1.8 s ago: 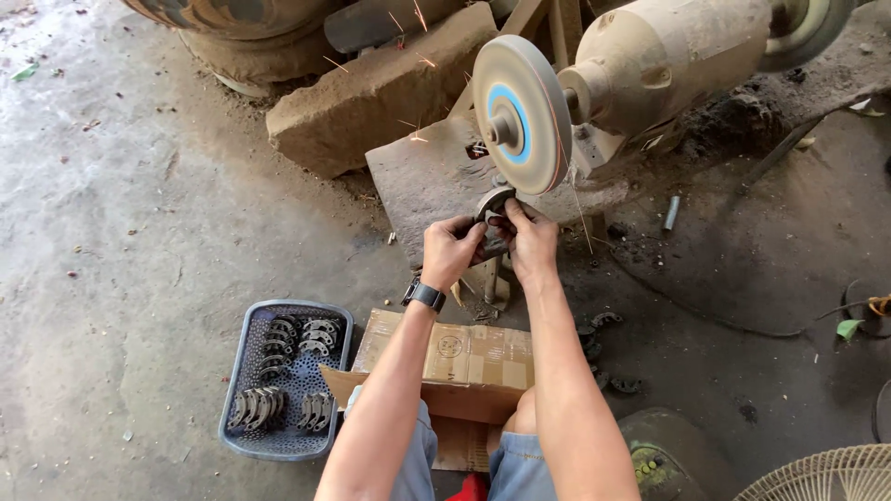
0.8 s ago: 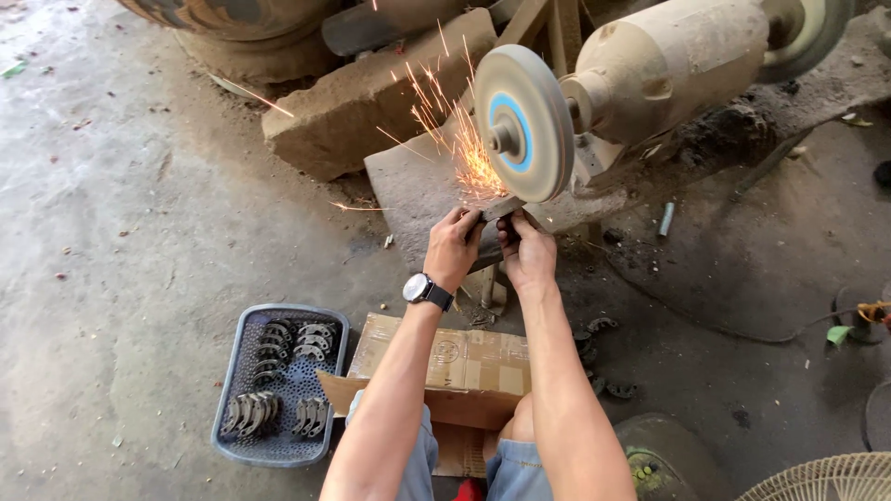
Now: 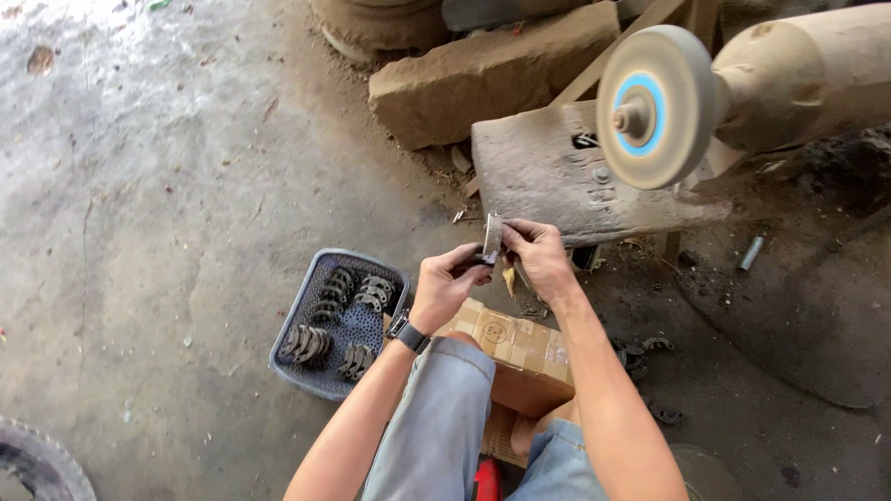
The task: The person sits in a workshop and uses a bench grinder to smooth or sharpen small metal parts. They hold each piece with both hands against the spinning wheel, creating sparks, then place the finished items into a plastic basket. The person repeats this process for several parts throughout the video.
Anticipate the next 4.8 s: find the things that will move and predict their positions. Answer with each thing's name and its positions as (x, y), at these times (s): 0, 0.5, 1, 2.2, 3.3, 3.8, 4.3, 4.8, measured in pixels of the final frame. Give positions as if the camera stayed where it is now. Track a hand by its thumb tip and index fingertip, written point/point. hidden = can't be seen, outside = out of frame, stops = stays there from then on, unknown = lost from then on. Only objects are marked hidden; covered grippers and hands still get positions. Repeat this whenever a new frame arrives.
curved metal brake shoe: (493, 238) (333, 244) (325, 306) hidden hidden hidden hidden (327, 329)
curved metal brake shoe: (657, 344) (657, 344) (657, 344) (657, 344) (657, 344) (664, 328) (673, 265) (615, 236)
left hand: (482, 266)/(488, 251) (340, 278)/(336, 263) (339, 310)/(333, 311) (406, 238)/(405, 229) (711, 358)/(711, 341) (663, 330)/(659, 316) (648, 283)/(644, 254) (595, 244)/(594, 235)
right hand: (500, 229)/(490, 229) (442, 234)/(438, 227) (345, 256)/(340, 250) (458, 253)/(457, 247) (653, 349)/(656, 360) (667, 333)/(660, 339) (705, 273)/(688, 266) (628, 242)/(627, 233)

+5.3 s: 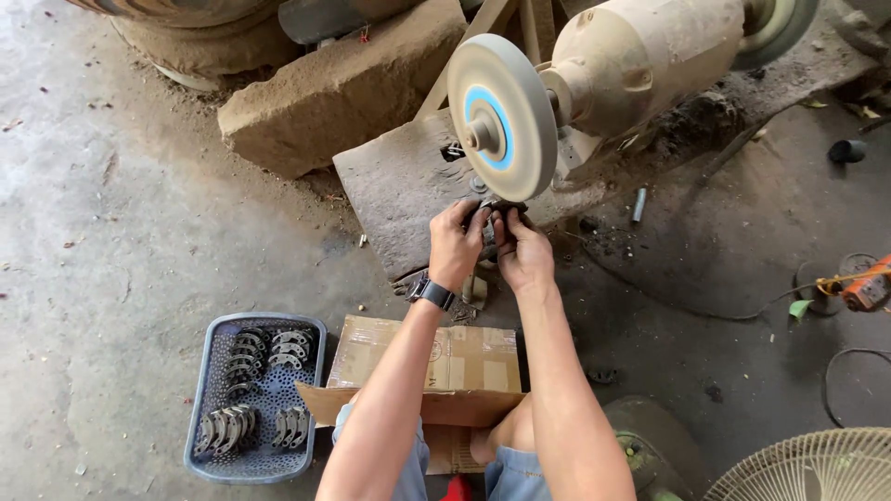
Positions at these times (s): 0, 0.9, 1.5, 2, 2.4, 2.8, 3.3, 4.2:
curved metal brake shoe: (501, 206) (497, 206) (496, 203) (482, 206) (497, 207) (495, 203) (510, 195) (490, 194)
left hand: (485, 210)/(482, 203) (487, 207)/(484, 199) (485, 209)/(483, 199) (461, 217)/(460, 208) (488, 215)/(484, 205) (486, 208)/(483, 199) (496, 200)/(493, 190) (481, 219)/(479, 210)
right hand: (515, 210)/(510, 205) (516, 209)/(513, 202) (517, 208)/(510, 201) (495, 214)/(489, 209) (519, 206)/(516, 199) (519, 197)/(516, 189) (529, 191)/(528, 183) (506, 195)/(503, 188)

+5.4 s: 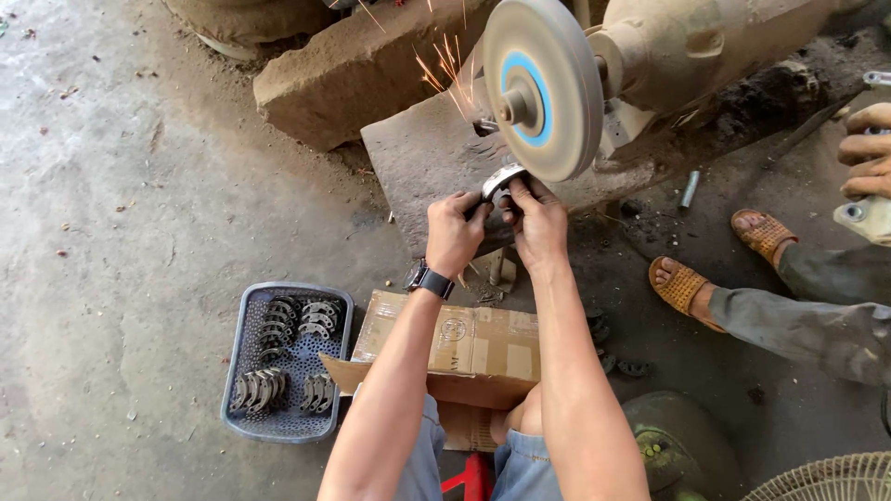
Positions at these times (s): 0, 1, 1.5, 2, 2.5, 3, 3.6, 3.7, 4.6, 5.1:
curved metal brake shoe: (501, 177) (494, 177) (505, 179) (505, 178) (500, 181) (516, 180) (510, 177) (509, 175) (526, 179) (538, 180)
left hand: (488, 207)/(486, 196) (474, 201)/(472, 193) (488, 204)/(484, 190) (491, 202)/(488, 189) (489, 199)/(486, 188) (498, 195)/(497, 180) (498, 189)/(497, 174) (490, 191)/(488, 177) (515, 199)/(512, 187) (530, 199)/(527, 188)
right hand: (515, 181)/(510, 175) (507, 184)/(501, 177) (518, 183)/(513, 176) (525, 183)/(520, 175) (525, 184)/(521, 176) (539, 186)/(531, 181) (536, 183)/(528, 176) (527, 183)/(519, 178) (551, 180)/(548, 171) (565, 177)/(561, 169)

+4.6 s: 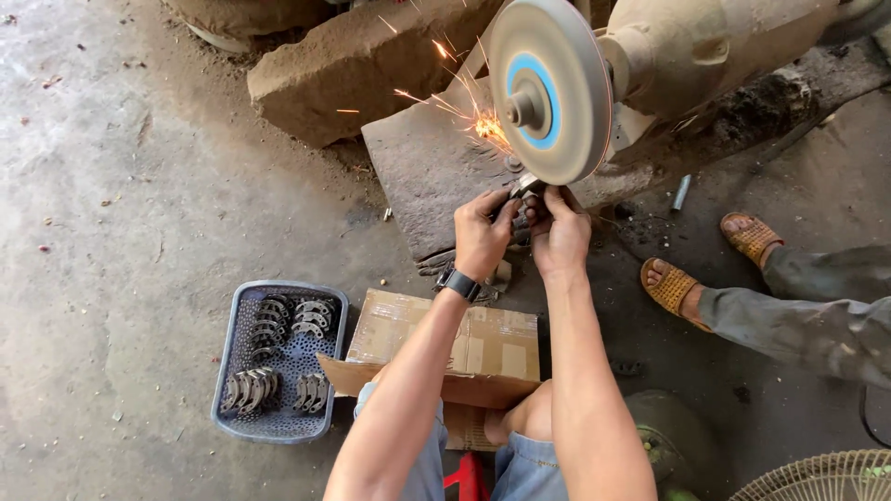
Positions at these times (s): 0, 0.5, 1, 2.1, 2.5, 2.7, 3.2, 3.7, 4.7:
curved metal brake shoe: (528, 182) (540, 183) (548, 187) (533, 182) (546, 188) (537, 183) (524, 183) stops
left hand: (517, 202)/(514, 191) (532, 203)/(528, 191) (539, 202)/(536, 191) (524, 199)/(521, 191) (541, 196)/(539, 187) (529, 201)/(526, 193) (514, 204)/(507, 189) (518, 208)/(513, 203) (513, 204)/(509, 192)
right hand: (552, 184)/(549, 175) (566, 181)/(562, 172) (574, 178)/(569, 170) (559, 182)/(557, 173) (579, 178)/(569, 174) (563, 179)/(556, 173) (550, 183)/(544, 176) stops

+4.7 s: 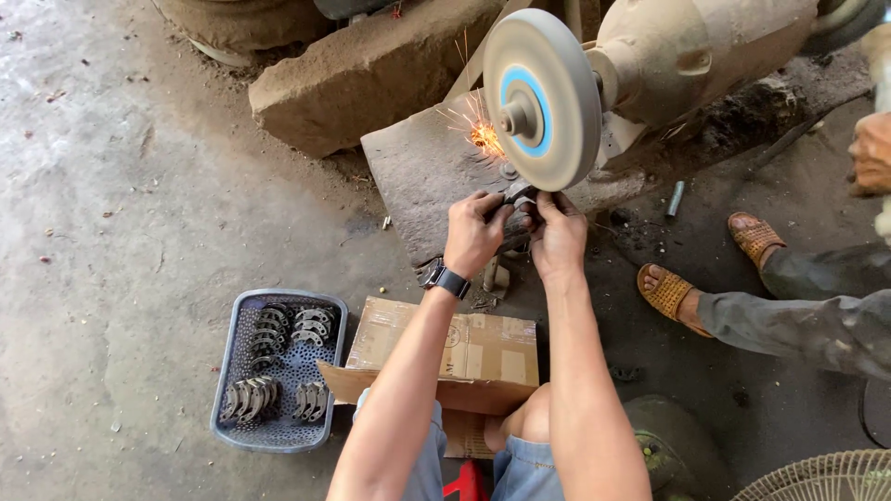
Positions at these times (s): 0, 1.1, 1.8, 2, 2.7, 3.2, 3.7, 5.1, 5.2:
curved metal brake shoe: (519, 191) (506, 187) stops
left hand: (509, 209)/(506, 197) (487, 211)/(486, 201) (496, 205)/(494, 194) (485, 203)/(482, 192) stops
right hand: (543, 189)/(538, 181) (519, 192)/(511, 186) (529, 188)/(522, 182) (516, 183)/(508, 179) (514, 189)/(509, 184) stops

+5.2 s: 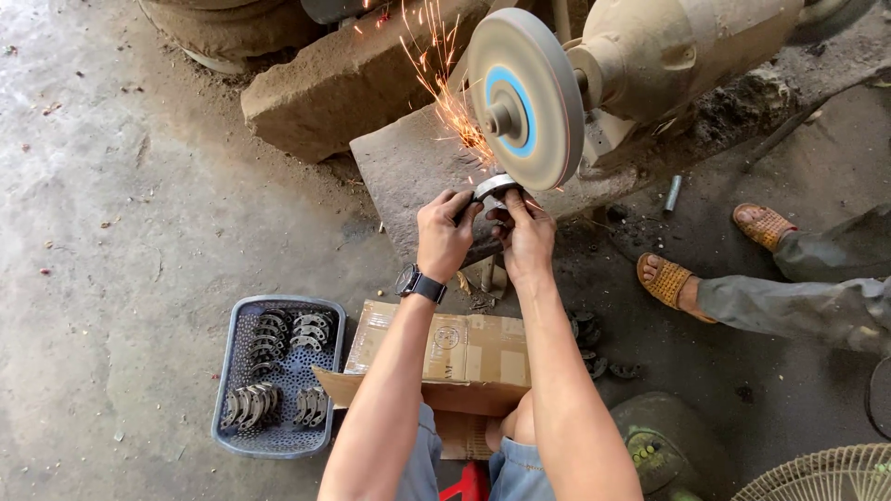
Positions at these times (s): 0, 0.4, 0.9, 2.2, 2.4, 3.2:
curved metal brake shoe: (494, 184) (489, 183) (484, 177) (483, 180) (488, 189) (524, 197)
left hand: (478, 206)/(474, 194) (474, 206)/(469, 193) (467, 204)/(462, 193) (462, 202)/(458, 187) (462, 207)/(461, 192) (515, 212)/(509, 209)
right hand: (512, 192)/(505, 187) (506, 188)/(498, 184) (498, 185)/(489, 180) (496, 187)/(487, 182) (502, 198)/(497, 189) (549, 188)/(545, 180)

